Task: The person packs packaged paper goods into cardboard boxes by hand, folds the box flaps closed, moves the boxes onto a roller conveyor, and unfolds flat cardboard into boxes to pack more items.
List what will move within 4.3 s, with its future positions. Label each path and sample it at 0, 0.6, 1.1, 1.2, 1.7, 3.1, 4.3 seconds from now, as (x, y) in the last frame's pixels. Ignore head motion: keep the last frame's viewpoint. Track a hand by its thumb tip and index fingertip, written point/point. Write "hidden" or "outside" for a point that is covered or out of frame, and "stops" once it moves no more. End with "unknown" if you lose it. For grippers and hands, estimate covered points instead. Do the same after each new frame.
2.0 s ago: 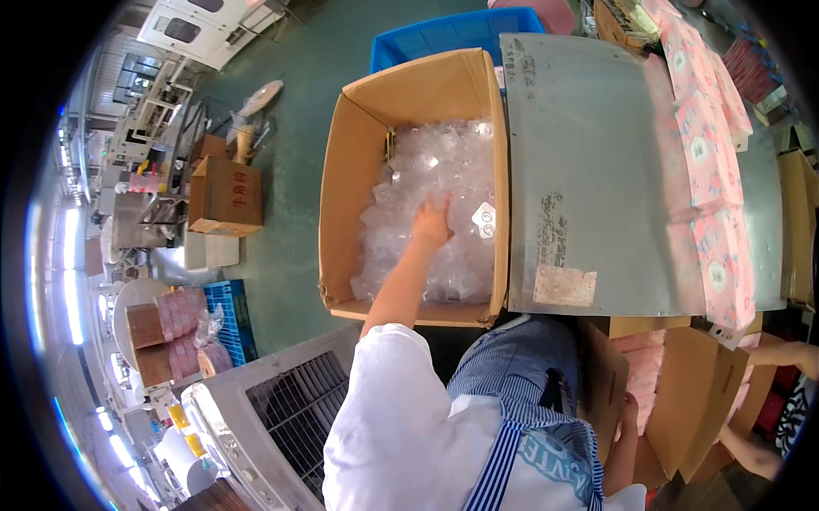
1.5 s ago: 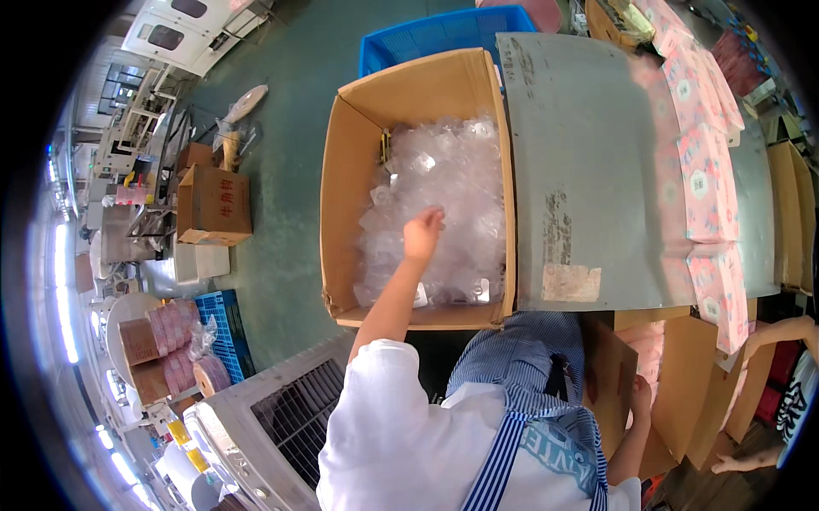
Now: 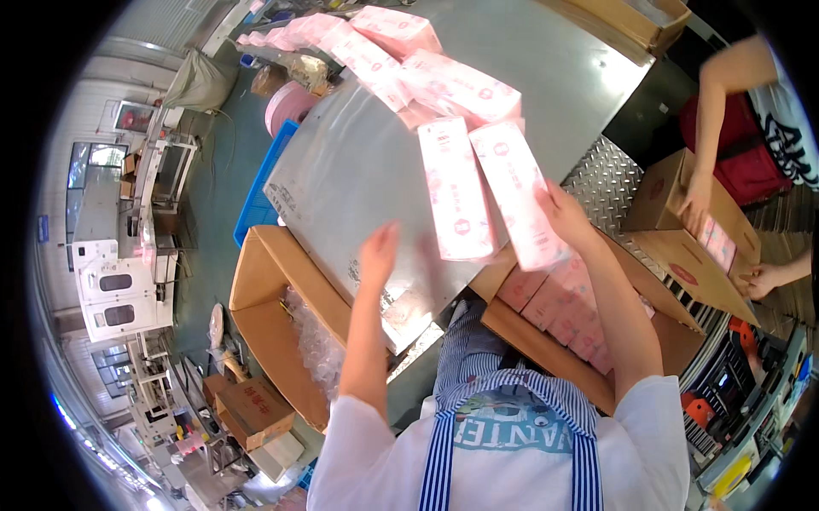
pink tissue pack: (454, 189) (551, 300) (534, 264) (527, 274) stops
pink tissue pack: (516, 192) (603, 324) (564, 287) (557, 296) stops
pink tissue pack: (374, 69) (374, 69) (374, 69) (374, 69) (417, 148) (392, 170) (595, 313)
pink tissue pack: (461, 87) (461, 87) (461, 87) (461, 87) (458, 88) (489, 185) (636, 347)
pink tissue pack: hidden hidden hidden hidden (378, 49) (444, 196) (619, 336)
left hand: (394, 231)/(394, 226) (526, 309)/(526, 252) (525, 263)/(525, 248) (507, 212)/(506, 197) (459, 209)/(455, 195) (382, 182)/(397, 186) (575, 325)/(571, 306)
right hand: (539, 192)/(539, 178) (604, 323)/(614, 300) (568, 287)/(581, 283) (570, 276)/(588, 262) (498, 133)/(509, 88) (521, 142)/(502, 148) (620, 352)/(627, 347)

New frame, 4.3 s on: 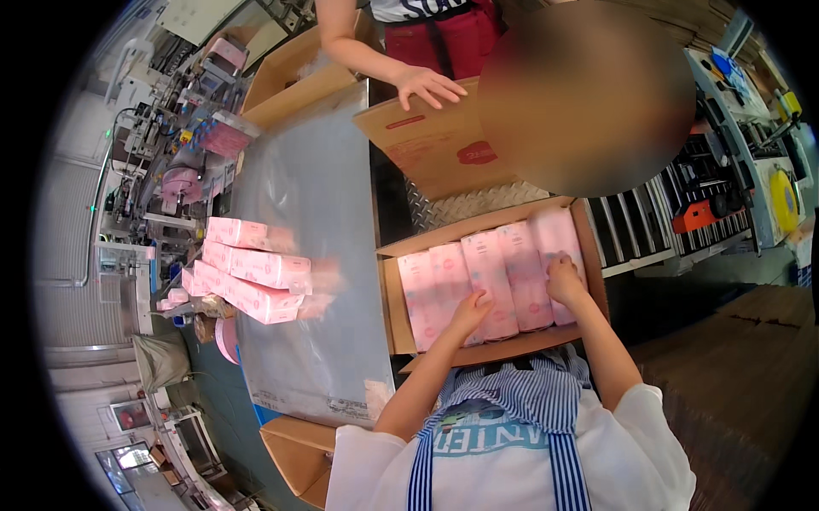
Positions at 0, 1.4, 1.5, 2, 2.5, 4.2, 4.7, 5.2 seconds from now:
brown cardboard box with red print: (493, 284) (556, 236) (559, 232) (584, 223) (672, 157) (734, 169) hidden hidden
pink tissue pack: (489, 284) (546, 221) (546, 221) hidden hidden hidden hidden hidden
pink tissue pack: (558, 262) (570, 207) hidden hidden hidden hidden hidden hidden
pink tissue pack: (525, 275) (561, 213) (561, 213) hidden hidden hidden hidden hidden
left hand: (493, 305)/(484, 294) (502, 274)/(488, 258) (499, 281)/(475, 257) (490, 277)/(489, 281) (575, 197)/(562, 196) (474, 314)/(473, 313) (561, 288)/(561, 287) (561, 283)/(561, 279)
right hand: (552, 279)/(553, 269) (576, 244)/(581, 227) (568, 211)/(569, 193) (609, 213)/(621, 199) (664, 147)/(675, 139) (730, 249)/(733, 242) unknown

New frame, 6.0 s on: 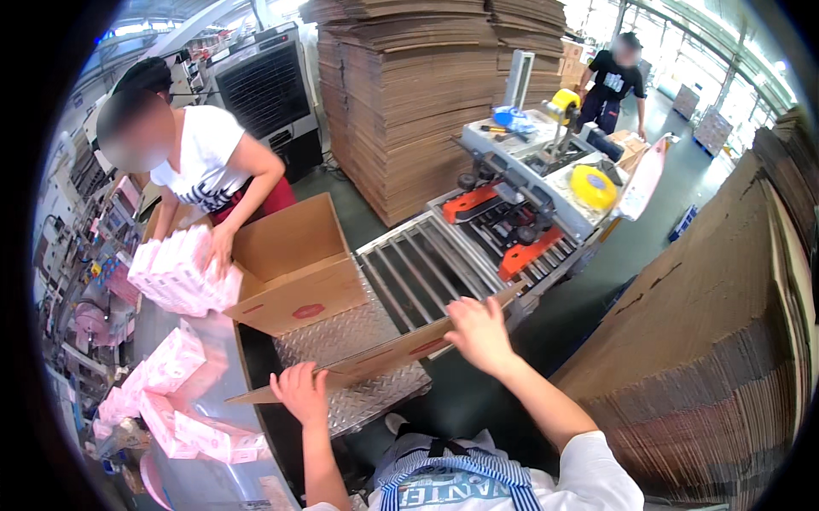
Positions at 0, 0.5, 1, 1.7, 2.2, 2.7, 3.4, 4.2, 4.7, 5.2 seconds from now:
brown cardboard box with red print: (384, 355) (359, 344) (400, 347) (379, 345) (384, 356) (353, 352) (402, 357) (335, 367) stops
pink tissue pack: hidden hidden hidden hidden hidden (215, 421) (215, 421) (155, 410) (168, 405) (160, 378)
left hand: (323, 376)/(310, 369) (343, 389)/(332, 397) (394, 375)/(395, 374) (342, 359)/(327, 340) (291, 372)/(309, 375) (263, 383)/(278, 385) (308, 402)/(306, 400) (200, 418)/(177, 416) (161, 391)/(156, 386) (169, 395)/(166, 396)
right hand: (456, 330)/(464, 302) (463, 273)/(472, 247) (467, 370)/(462, 350) (427, 317)/(427, 313) (480, 311)/(478, 322) (379, 341)/(373, 321) (481, 294)/(482, 289) (270, 358)/(258, 337) (213, 405)/(192, 386) (191, 371)/(173, 352)

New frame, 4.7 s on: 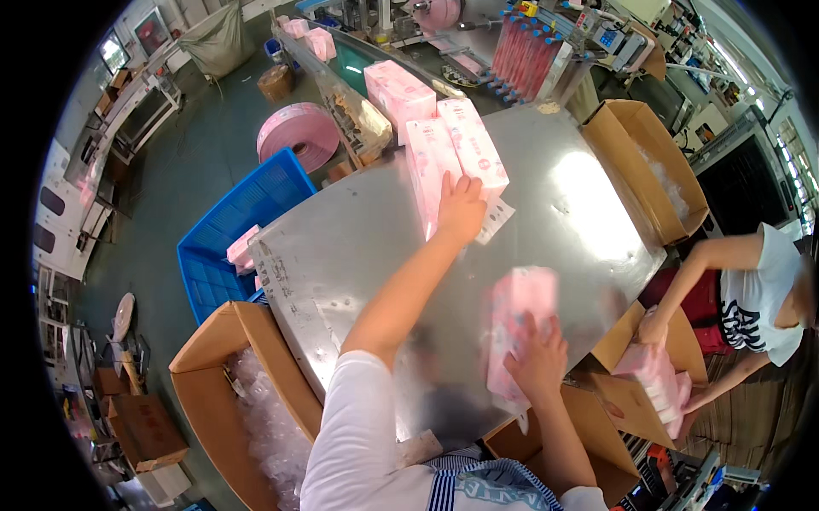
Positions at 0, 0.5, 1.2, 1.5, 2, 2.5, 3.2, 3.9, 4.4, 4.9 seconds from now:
pink tissue pack: (522, 332) (544, 278) (530, 380) (539, 396) (593, 491) (547, 442) stops
pink tissue pack: (434, 169) (434, 189) (429, 347) (429, 356) (517, 459) (504, 404) (520, 424) stops
pink tissue pack: (473, 147) (485, 193) (480, 377) (482, 390) (564, 479) (529, 429) stops
pink tissue pack: hidden (434, 167) (434, 167) (434, 167) (434, 167) (434, 167) (448, 186) (462, 281) (462, 342) (477, 350)
pink tissue pack: (399, 95) (399, 95) (399, 95) (399, 95) (399, 95) (399, 95) (399, 95) (399, 95) (545, 310) (567, 366)
left hand: (477, 208)/(478, 194) (483, 235)/(474, 225) (424, 365)/(413, 329) (411, 349)/(413, 346) (542, 425)/(522, 435) (512, 443)/(523, 415) (528, 251)/(521, 235) (484, 363)/(482, 358) (454, 362)/(432, 330) (481, 412)/(467, 363)
right hand: (513, 355)/(530, 312) (539, 289)/(560, 254) (515, 383)/(539, 356) (537, 394)/(525, 381) (594, 460)/(573, 464) (527, 442)/(536, 439) (545, 433)/(555, 425) (525, 252)/(531, 220) (547, 346)/(551, 328) (541, 397)/(550, 361)

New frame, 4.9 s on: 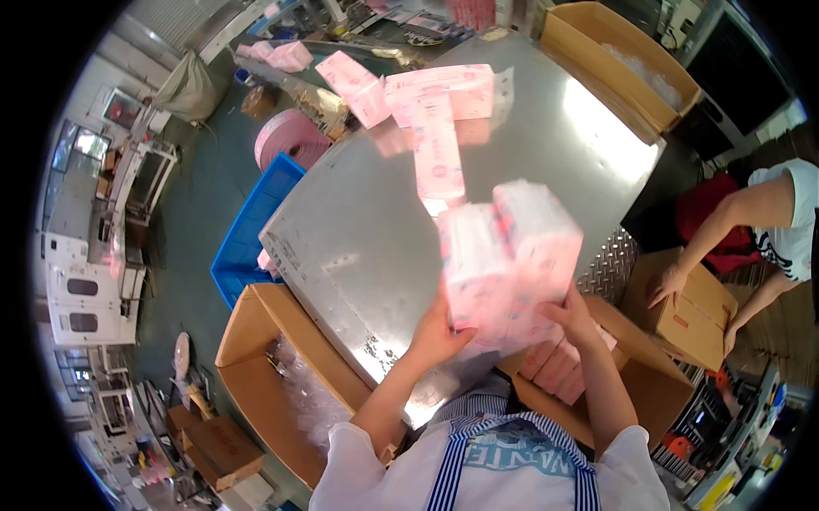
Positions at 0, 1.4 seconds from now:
pink tissue pack: (476, 275) (595, 374)
pink tissue pack: (537, 258) (613, 387)
left hand: (478, 331)/(456, 285) (352, 393)/(344, 384)
right hand: (538, 306)/(546, 268) (615, 376)/(626, 354)

